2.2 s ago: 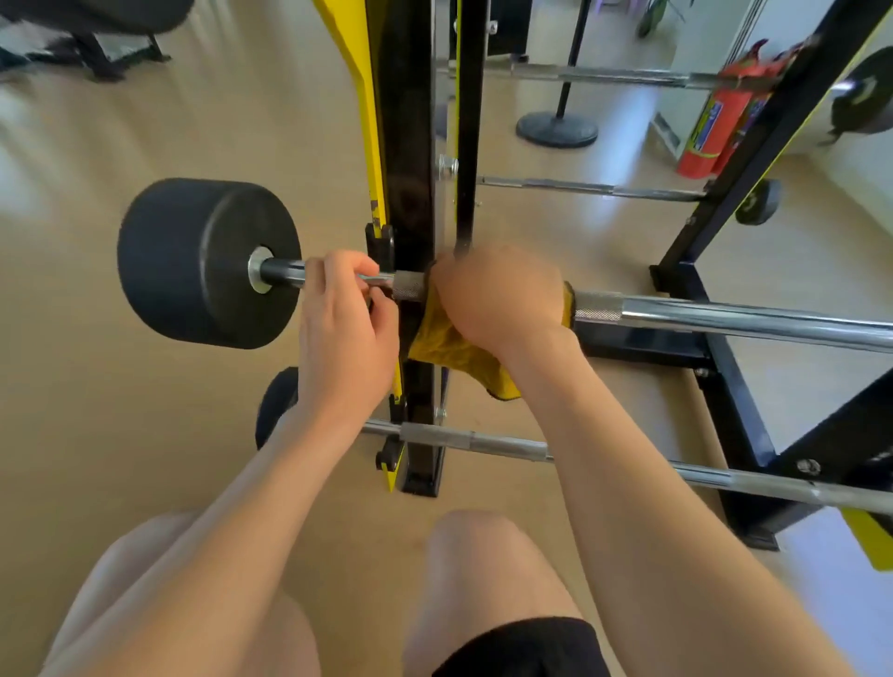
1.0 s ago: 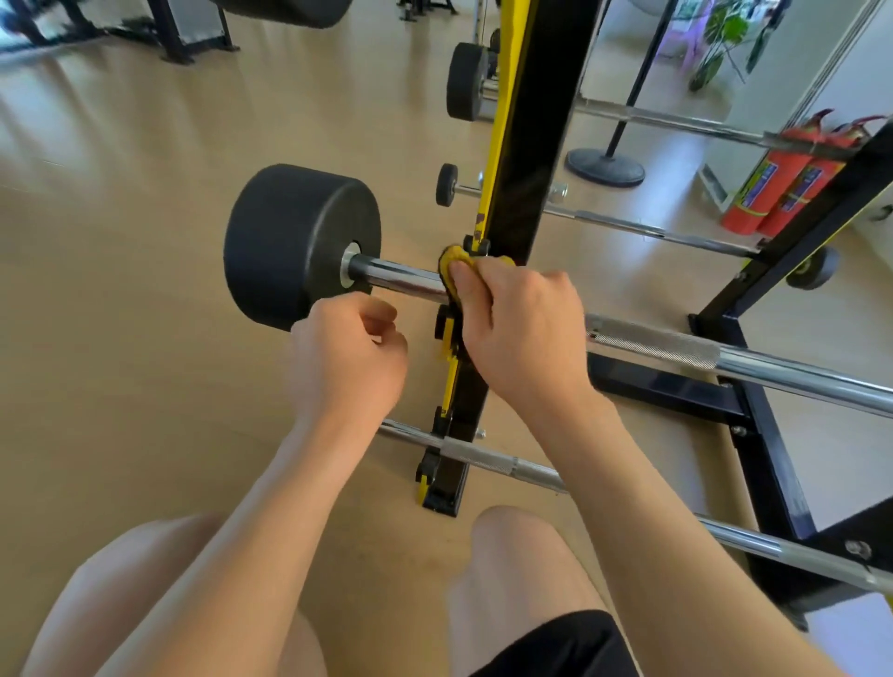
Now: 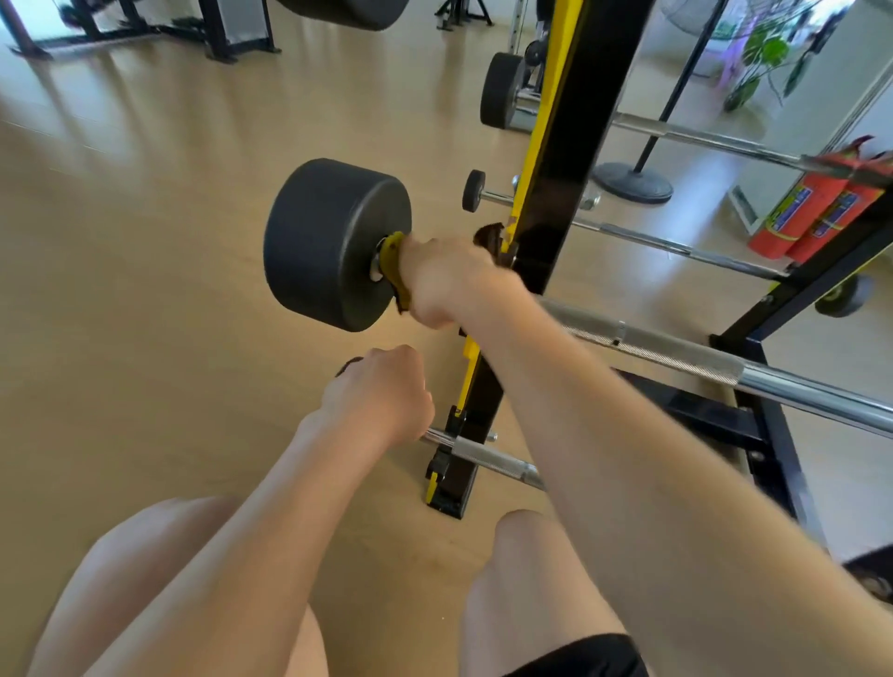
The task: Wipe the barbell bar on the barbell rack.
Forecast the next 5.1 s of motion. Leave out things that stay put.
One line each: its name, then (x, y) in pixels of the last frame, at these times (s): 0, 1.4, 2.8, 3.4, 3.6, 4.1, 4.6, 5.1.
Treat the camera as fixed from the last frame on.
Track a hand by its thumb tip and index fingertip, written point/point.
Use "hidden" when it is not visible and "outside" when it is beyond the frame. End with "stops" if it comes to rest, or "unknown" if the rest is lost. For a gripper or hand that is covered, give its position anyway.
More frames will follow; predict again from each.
yellow and gray cleaning cloth: (395, 265) (783, 385) outside outside outside outside outside outside
left hand: (412, 390)/(415, 398) (712, 374)/(734, 385) (807, 334)/(741, 388) outside outside outside outside outside
right hand: (426, 301)/(419, 269) (796, 397)/(800, 404) outside (855, 443)/(868, 405) outside outside outside outside

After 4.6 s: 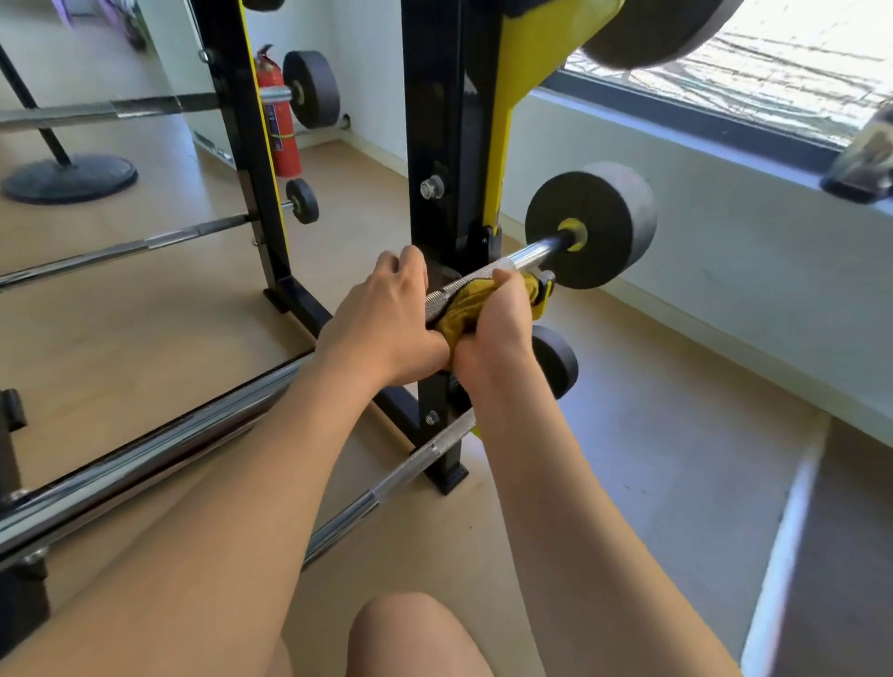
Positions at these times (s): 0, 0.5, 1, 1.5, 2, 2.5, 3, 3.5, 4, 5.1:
yellow and gray cleaning cloth: (472, 304) (489, 247) (526, 286) (543, 236) (523, 239) (407, 298) (405, 328) (392, 338) (395, 318) (470, 344)
left hand: (436, 328)/(424, 285) (443, 342)/(427, 304) (427, 341)/(430, 295) (422, 341)/(429, 294) (417, 334)/(429, 296) (337, 368)/(306, 360) (318, 387)/(295, 376) (302, 378)/(288, 364) (293, 382)/(287, 370) (279, 380)/(289, 381)
right hand: (494, 272)/(476, 273) (467, 254)/(511, 239) (514, 246)/(538, 233) (558, 231)/(555, 240) (512, 278)/(514, 262) (421, 280)/(436, 319) (423, 276)/(422, 311) (414, 287)/(428, 267) (443, 275)/(424, 297) (391, 291)/(443, 256)

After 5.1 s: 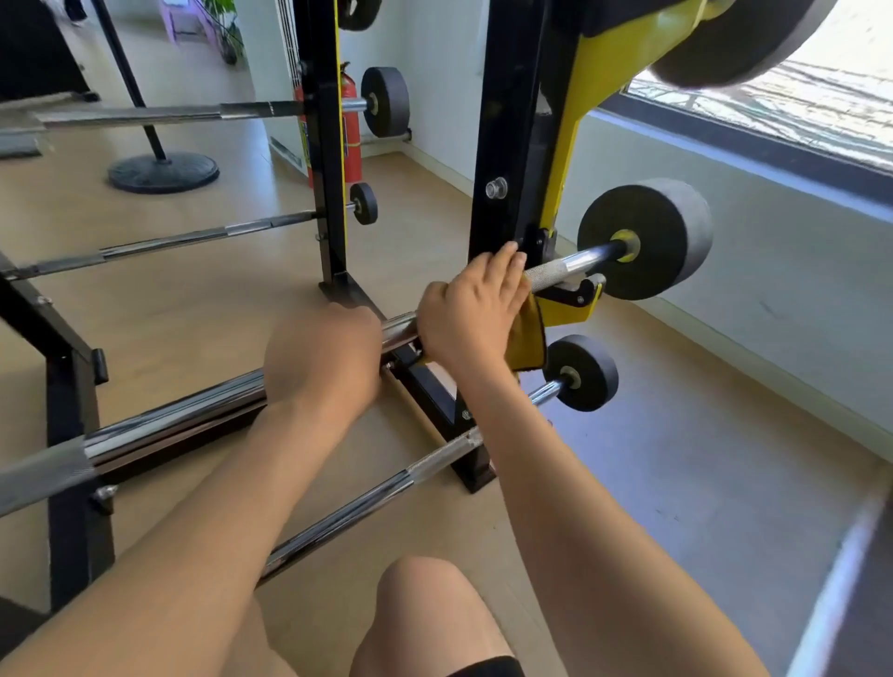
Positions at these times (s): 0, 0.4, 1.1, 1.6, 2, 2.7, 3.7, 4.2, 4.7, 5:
yellow and gray cleaning cloth: (519, 335) (457, 342) (487, 304) (216, 447) (195, 418) (4, 487) outside outside outside outside
left hand: (348, 345)/(356, 347) (350, 350)/(356, 348) (289, 376)/(282, 372) (93, 457)/(14, 479) (3, 517)/outside outside outside outside outside outside
right hand: (451, 278)/(501, 252) (477, 284)/(555, 265) (397, 322)/(378, 304) (133, 396)/(222, 402) outside/(31, 480) (33, 468)/outside (46, 494)/outside outside outside outside

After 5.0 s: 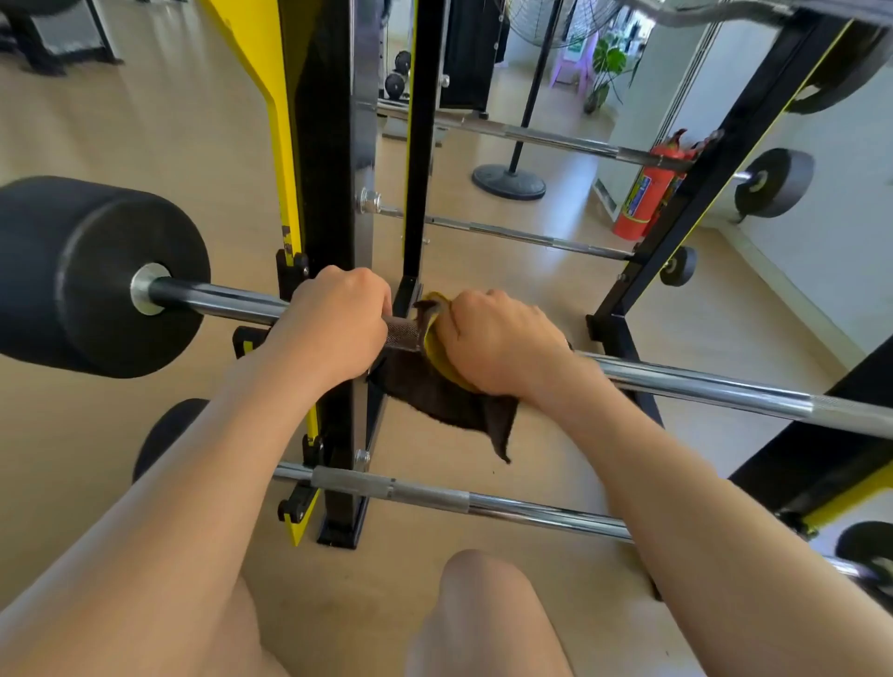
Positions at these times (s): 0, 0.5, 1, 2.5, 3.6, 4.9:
yellow and gray cleaning cloth: (446, 371) (444, 358) (424, 368) (415, 349) (513, 383) (440, 323)
left hand: (374, 309)/(388, 308) (377, 311)/(390, 305) (365, 304)/(378, 275) (255, 252)/(281, 251) (376, 255)/(399, 252) (404, 312)/(405, 321)
right hand: (431, 306)/(456, 333) (424, 368)/(430, 307) (380, 329)/(411, 313) (330, 358)/(318, 294) (484, 307)/(503, 340) (423, 306)/(444, 336)

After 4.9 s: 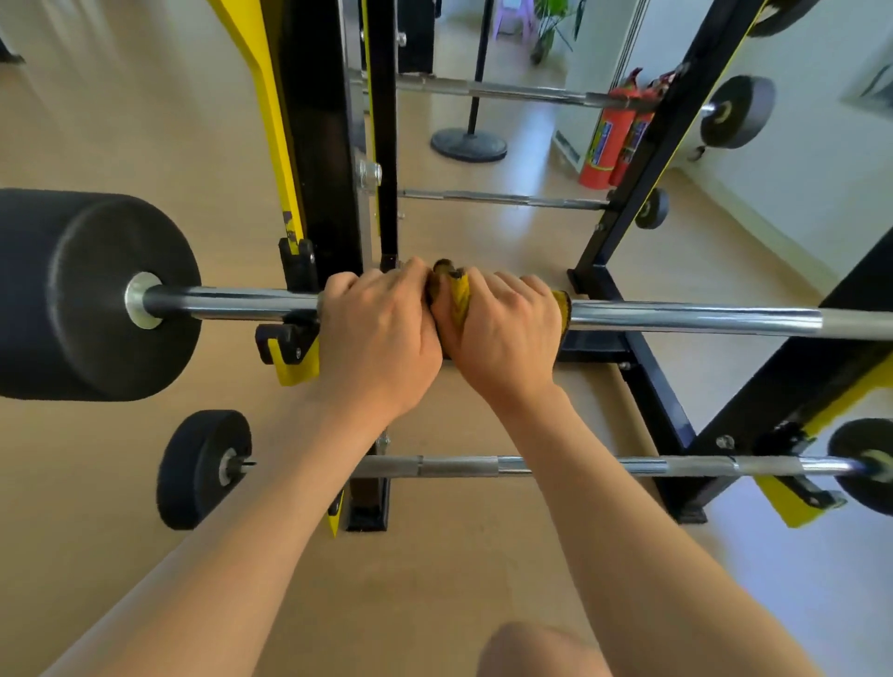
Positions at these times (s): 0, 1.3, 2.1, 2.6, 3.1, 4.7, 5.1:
yellow and gray cleaning cloth: (460, 293) (403, 482) (348, 465) (261, 480) (321, 447) (419, 509) (437, 505)
left hand: (425, 287)/(426, 296) (333, 439)/(334, 455) (288, 412)/(287, 421) (221, 410)/(247, 406) (228, 411)/(261, 409) (417, 417)/(429, 398) (451, 403)/(465, 399)
right hand: (442, 279)/(466, 306) (406, 485)/(403, 451) (347, 454)/(364, 450) (279, 488)/(263, 451) (266, 476)/(258, 471) (400, 470)/(381, 465) (426, 469)/(419, 466)

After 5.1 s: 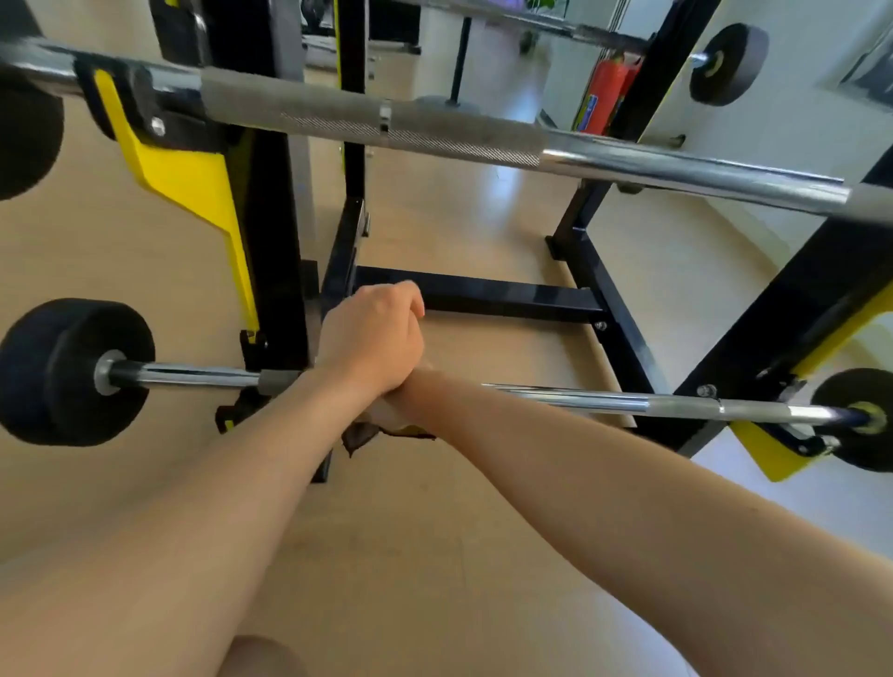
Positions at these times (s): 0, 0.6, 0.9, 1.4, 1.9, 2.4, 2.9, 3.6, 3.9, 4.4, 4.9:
yellow and gray cleaning cloth: (380, 430) (598, 407) (642, 408) (735, 401) (736, 425) (853, 422) (828, 382) (856, 429) (685, 389) (650, 417) (648, 406)
left hand: (402, 301)/(420, 302) (523, 375)/(514, 387) (561, 350)/(537, 392) (679, 395)/(680, 387) (646, 435)/(686, 390) (697, 427)/(675, 395) (669, 443)/(683, 389) (633, 408)/(631, 395) (618, 420)/(605, 409) (619, 410)/(606, 405) (625, 415)/(619, 400)
right hand: (368, 385)/(361, 385) (591, 420)/(603, 404) (560, 408)/(571, 399) (743, 410)/(728, 399) (786, 419)/(773, 407) (878, 427)/(852, 411) (801, 389)/(795, 408) (776, 397)/(774, 408) (686, 424)/(661, 383) (647, 370)/(663, 400) (664, 373)/(652, 377)

